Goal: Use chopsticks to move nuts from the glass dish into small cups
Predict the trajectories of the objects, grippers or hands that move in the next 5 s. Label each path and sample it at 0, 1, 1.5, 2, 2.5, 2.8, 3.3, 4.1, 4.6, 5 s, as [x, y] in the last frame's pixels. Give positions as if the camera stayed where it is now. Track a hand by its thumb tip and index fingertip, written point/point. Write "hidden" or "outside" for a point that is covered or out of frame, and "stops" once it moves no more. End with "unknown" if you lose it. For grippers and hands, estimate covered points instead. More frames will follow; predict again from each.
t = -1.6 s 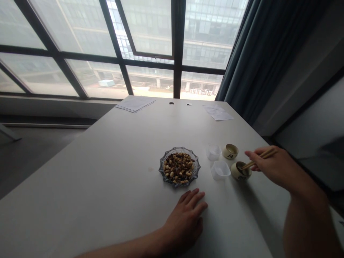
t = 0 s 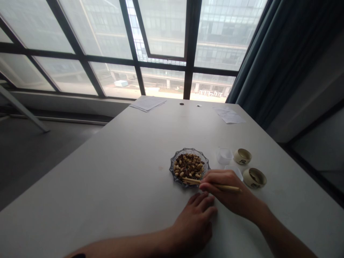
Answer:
pair of wooden chopsticks: [211, 185] [287, 164] [289, 162] [210, 183] [205, 182] [205, 182] [204, 179] [204, 181] [204, 176] [206, 178]
left hand: [213, 227]/[220, 214] [206, 224]/[219, 213] [206, 225]/[219, 213] [210, 225]/[222, 210] stops
right hand: [201, 186]/[203, 194] [272, 156]/[276, 164] [270, 150]/[267, 156] [198, 182]/[199, 188] [196, 181]/[196, 187] [195, 182]/[196, 186] [195, 179]/[196, 186] [196, 176]/[196, 188] [199, 167]/[196, 179] [197, 174]/[199, 185]

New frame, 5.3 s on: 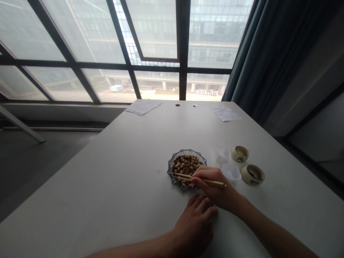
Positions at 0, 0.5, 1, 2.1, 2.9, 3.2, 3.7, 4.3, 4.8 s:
pair of wooden chopsticks: [200, 180] [200, 182] [200, 180] [199, 179] [298, 163] [273, 160] [243, 165] [201, 179] [202, 180]
right hand: [192, 179]/[193, 188] [191, 178]/[193, 190] [192, 175]/[193, 187] [193, 174]/[193, 186] [281, 154]/[283, 161] [257, 153]/[259, 160] [231, 158]/[226, 165] [192, 178]/[193, 184] [193, 179]/[192, 184]

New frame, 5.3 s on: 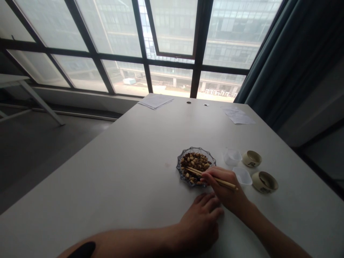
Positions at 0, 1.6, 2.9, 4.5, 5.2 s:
pair of wooden chopsticks: [210, 178] [321, 175] [235, 173] [333, 176] [287, 170]
left hand: [220, 228]/[227, 214] [214, 225]/[226, 214] stops
right hand: [204, 175]/[203, 183] [291, 162]/[289, 167] [223, 169]/[224, 177] [301, 162]/[304, 170] [268, 157]/[265, 167]

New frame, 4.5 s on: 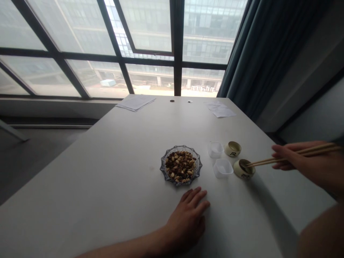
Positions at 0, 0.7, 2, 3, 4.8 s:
pair of wooden chopsticks: [291, 156] [253, 158] [212, 170] [286, 160] [247, 166]
right hand: [267, 148]/[270, 155] [236, 149]/[236, 158] [199, 168]/[203, 177] [266, 151]/[267, 161] [230, 157]/[229, 164]

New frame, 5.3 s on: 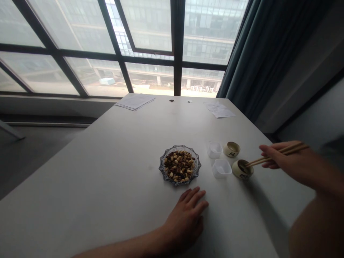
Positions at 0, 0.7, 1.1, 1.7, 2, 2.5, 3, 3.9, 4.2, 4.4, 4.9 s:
pair of wooden chopsticks: [276, 156] [278, 149] [212, 167] [214, 166] [217, 163] [211, 168] [208, 170] [211, 169] [209, 170] stops
right hand: [259, 146]/[262, 155] [258, 141]/[259, 148] [201, 161]/[204, 173] [199, 161]/[203, 171] [203, 160]/[205, 166] [196, 164]/[200, 175] [195, 168]/[200, 179] stops

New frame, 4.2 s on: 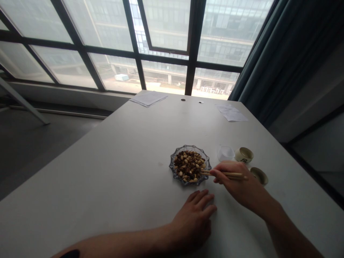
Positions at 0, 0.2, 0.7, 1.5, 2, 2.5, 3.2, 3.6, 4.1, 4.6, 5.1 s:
pair of wooden chopsticks: [224, 174] [224, 175] [223, 173] [223, 171] [223, 172] [258, 175] [226, 174] [224, 173] [229, 174] [322, 178] [286, 164]
left hand: [208, 223]/[217, 211] [209, 223]/[217, 211] [207, 223]/[217, 212] [207, 224]/[217, 212] [207, 224]/[217, 213] [207, 225]/[217, 213] [207, 224]/[217, 212] [208, 224]/[217, 213] [207, 224]/[217, 212] [205, 224]/[218, 212] [200, 222]/[217, 211]
right hand: [211, 170]/[214, 182] [210, 170]/[214, 182] [210, 170]/[213, 180] [211, 168]/[214, 179] [211, 166]/[216, 179] [238, 166]/[239, 178] [213, 168]/[218, 182] [212, 167]/[217, 180] [216, 164]/[223, 180] [297, 163]/[297, 173] [269, 156]/[272, 167]

